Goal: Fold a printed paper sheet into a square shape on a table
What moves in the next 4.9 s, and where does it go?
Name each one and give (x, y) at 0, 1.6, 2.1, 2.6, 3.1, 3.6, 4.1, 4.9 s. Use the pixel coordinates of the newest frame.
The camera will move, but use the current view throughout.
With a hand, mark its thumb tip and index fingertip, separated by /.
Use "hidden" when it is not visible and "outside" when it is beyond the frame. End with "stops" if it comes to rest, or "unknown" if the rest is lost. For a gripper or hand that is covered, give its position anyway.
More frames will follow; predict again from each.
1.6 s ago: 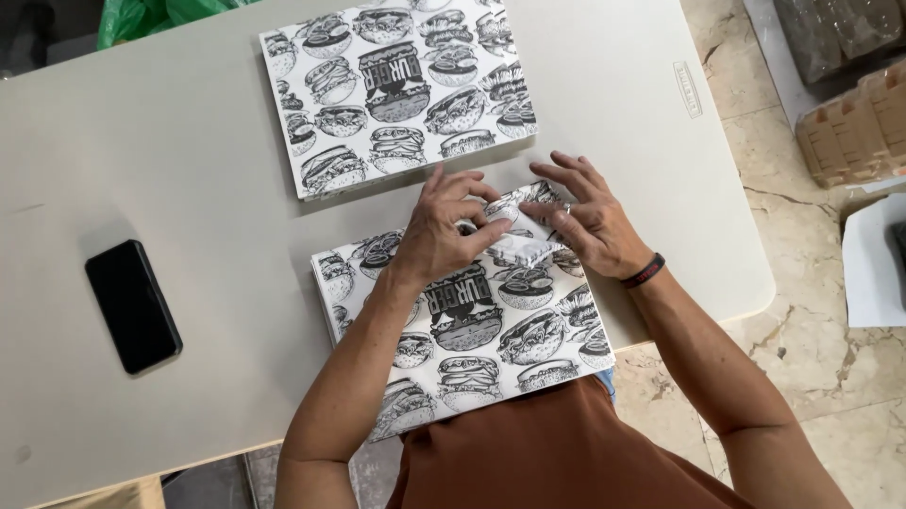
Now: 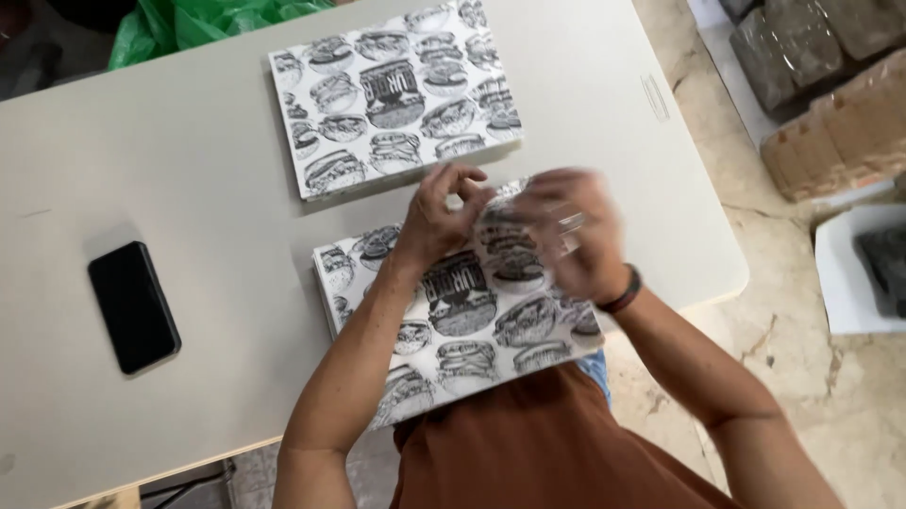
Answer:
stack of burger-print paper sheets: (457, 298) (473, 287) (459, 290) (463, 288) (459, 280) (459, 284) (457, 287) (455, 294)
left hand: (491, 191)/(482, 183) (491, 193)/(488, 215) (483, 195)/(481, 218) (486, 199)/(485, 217) (482, 193)/(484, 205) (493, 193)/(480, 218) (503, 215)/(489, 207) (498, 205)/(481, 214)
right hand: (543, 231)/(528, 232) (326, 440)/(338, 431) (310, 456)/(323, 451) (334, 438)/(347, 435) (401, 401)/(434, 380) (559, 179)/(532, 155) (538, 197)/(514, 184) (538, 193)/(512, 183)

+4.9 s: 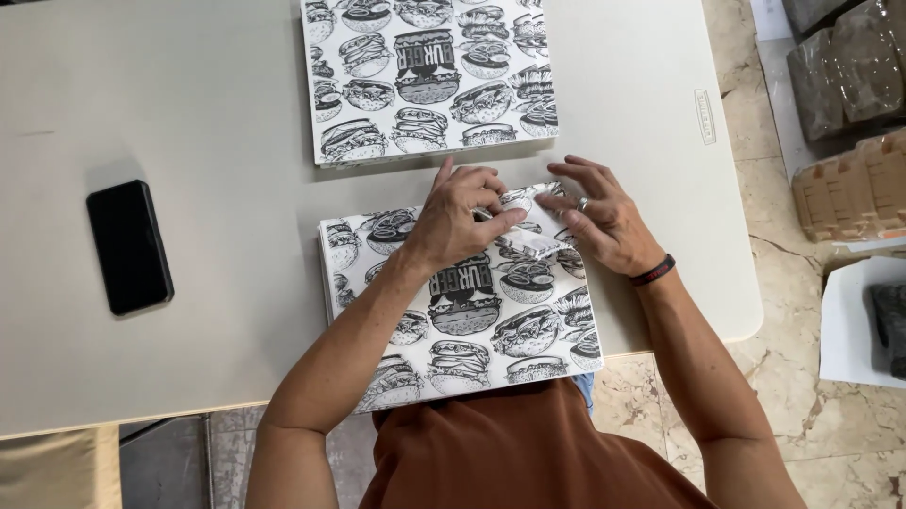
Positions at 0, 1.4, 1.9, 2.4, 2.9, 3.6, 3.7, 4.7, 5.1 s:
left hand: (521, 213)/(501, 218) (524, 206)/(499, 219) (527, 207)/(508, 205) (524, 213)/(499, 221) (526, 202)/(503, 222) (523, 191)/(504, 220) (528, 203)/(498, 226) stops
right hand: (567, 210)/(541, 193) (567, 212)/(543, 197) (586, 206)/(557, 190) (581, 207)/(551, 189) (579, 204)/(552, 195) (587, 200)/(557, 192) (578, 202)/(552, 195) (572, 209)/(544, 195) (574, 214)/(566, 194)

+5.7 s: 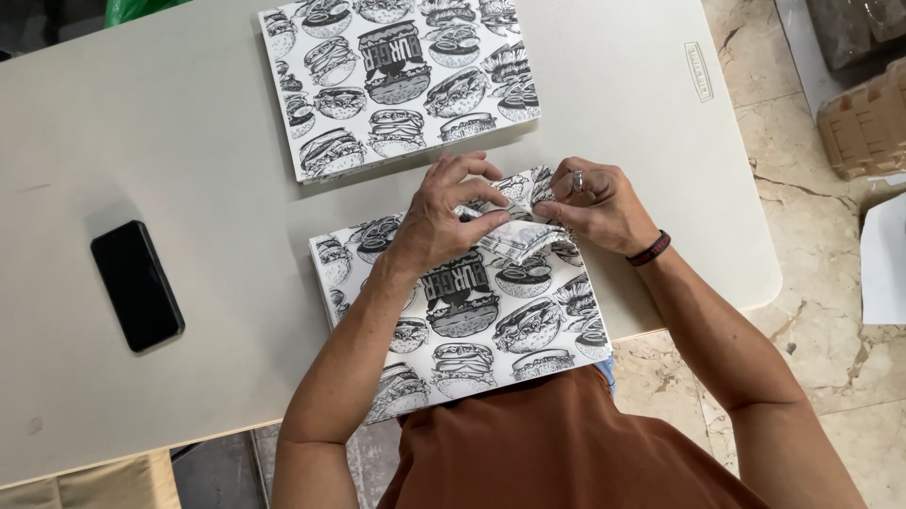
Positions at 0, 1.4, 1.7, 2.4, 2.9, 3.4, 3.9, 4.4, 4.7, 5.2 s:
left hand: (509, 217)/(505, 202) (505, 203)/(483, 215) (506, 194)/(495, 201) (509, 203)/(491, 204) (506, 199)/(480, 218) (504, 191)/(490, 211) (506, 202)/(484, 212) (509, 198)/(484, 220) (507, 196)/(485, 202) (506, 194)/(482, 214)
right hand: (537, 209)/(554, 215) (545, 202)/(518, 194) (570, 182)/(541, 175) (567, 185)/(538, 174) (551, 195)/(527, 189) (566, 181)/(539, 181) (562, 187)/(532, 181) (556, 184)/(529, 186) (571, 177)/(538, 179) (554, 188)/(527, 190)

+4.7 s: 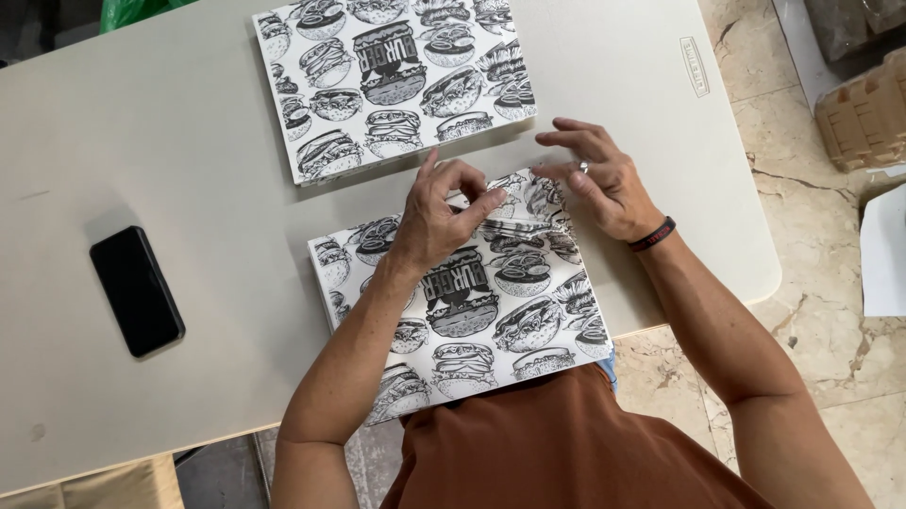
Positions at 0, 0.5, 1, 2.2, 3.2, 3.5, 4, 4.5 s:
right hand: (568, 174)/(535, 177) (551, 185)/(525, 188) (567, 173)/(537, 182) (568, 177)/(530, 172) (577, 173)/(539, 165) (575, 173)/(540, 173) (571, 176)/(539, 173) (555, 185)/(524, 185)

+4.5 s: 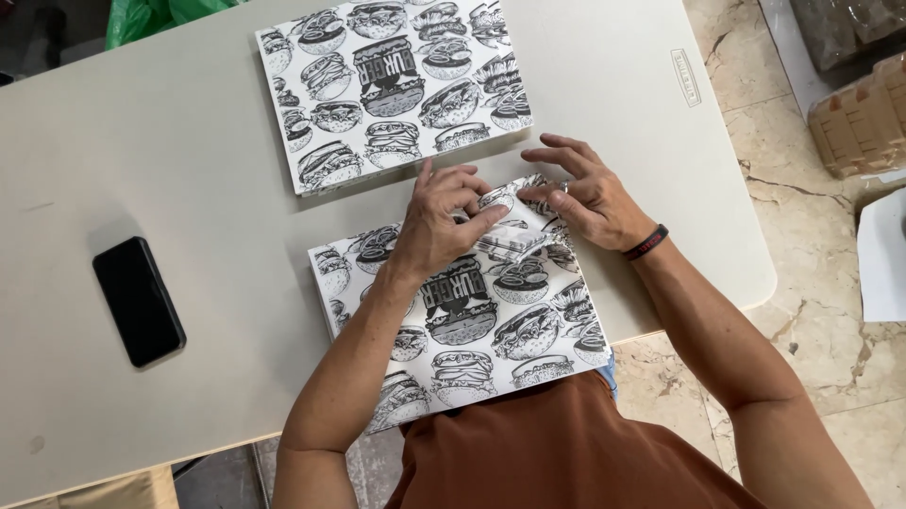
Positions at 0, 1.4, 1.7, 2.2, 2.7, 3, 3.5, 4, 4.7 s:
left hand: (506, 211)/(476, 223) (503, 201)/(480, 225) (503, 204)/(478, 221) (503, 202)/(475, 223) (505, 214)/(493, 201) (497, 195)/(484, 219) (500, 203)/(482, 219) (497, 193)/(484, 224) (497, 196)/(480, 222)
right hand: (550, 193)/(520, 193) (557, 187)/(531, 192) (555, 194)/(524, 192) (551, 189)/(524, 189) (573, 180)/(530, 173) (561, 181)/(528, 188) (566, 184)/(530, 176) (559, 183)/(529, 187) (564, 180)/(532, 186)

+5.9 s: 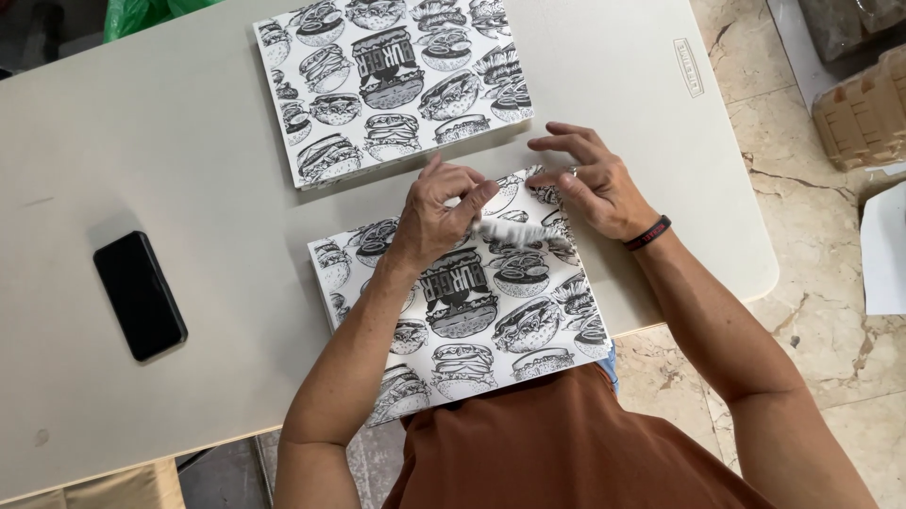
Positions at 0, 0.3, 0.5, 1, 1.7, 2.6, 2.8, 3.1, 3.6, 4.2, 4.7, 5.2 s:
stack of burger-print paper sheets: (457, 296) (459, 295) (457, 295) (458, 295) (458, 294) (458, 294) (456, 294) (458, 294) (457, 293) (459, 294) (458, 296) (454, 316)
left hand: (498, 189)/(479, 214) (504, 201)/(475, 217) (503, 200)/(479, 210) (505, 200)/(476, 219) (503, 201)/(493, 200) (505, 201)/(493, 195) (500, 195)/(484, 209) (502, 187)/(488, 215) (500, 192)/(487, 213) (504, 196)/(482, 215) (502, 196)/(496, 197) (339, 259)/(260, 202)
right hand: (561, 177)/(530, 180) (548, 187)/(521, 188) (564, 175)/(529, 177) (550, 180)/(523, 184) (565, 173)/(530, 172) (566, 175)/(532, 174) (559, 175)/(533, 181) (552, 181)/(523, 183) (571, 169)/(532, 167) (548, 188)/(516, 184) (559, 228)/(542, 204) (544, 240)/(544, 236)

